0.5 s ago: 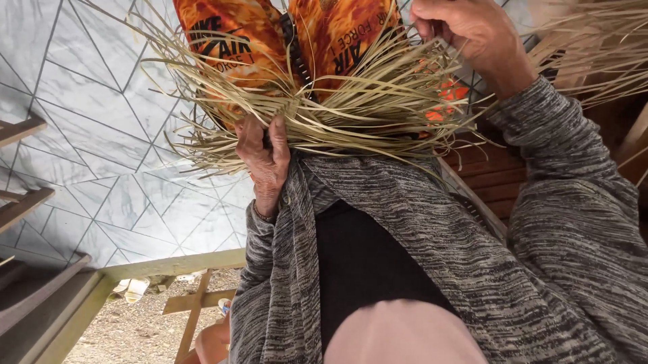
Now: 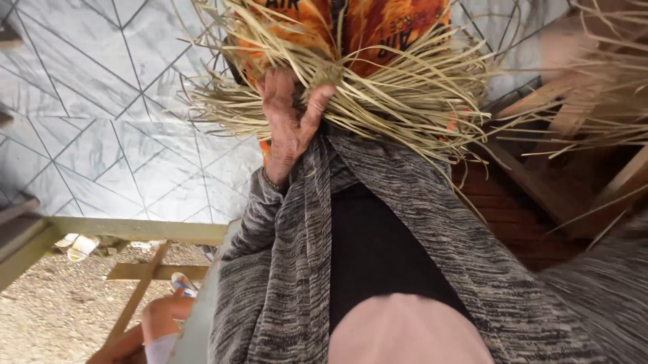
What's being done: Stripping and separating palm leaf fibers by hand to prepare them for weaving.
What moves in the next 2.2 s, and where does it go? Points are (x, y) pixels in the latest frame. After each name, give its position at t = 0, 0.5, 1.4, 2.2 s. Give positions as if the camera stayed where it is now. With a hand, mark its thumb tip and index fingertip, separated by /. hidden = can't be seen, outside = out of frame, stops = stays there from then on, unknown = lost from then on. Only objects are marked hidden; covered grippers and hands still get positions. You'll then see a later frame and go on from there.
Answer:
bundle of dried palm leaf fibers: (334, 86) (313, 100) (298, 99) (293, 101)
left hand: (331, 87)/(301, 89) (334, 152)/(317, 112) (292, 91)/(285, 85) (286, 95)/(285, 105)

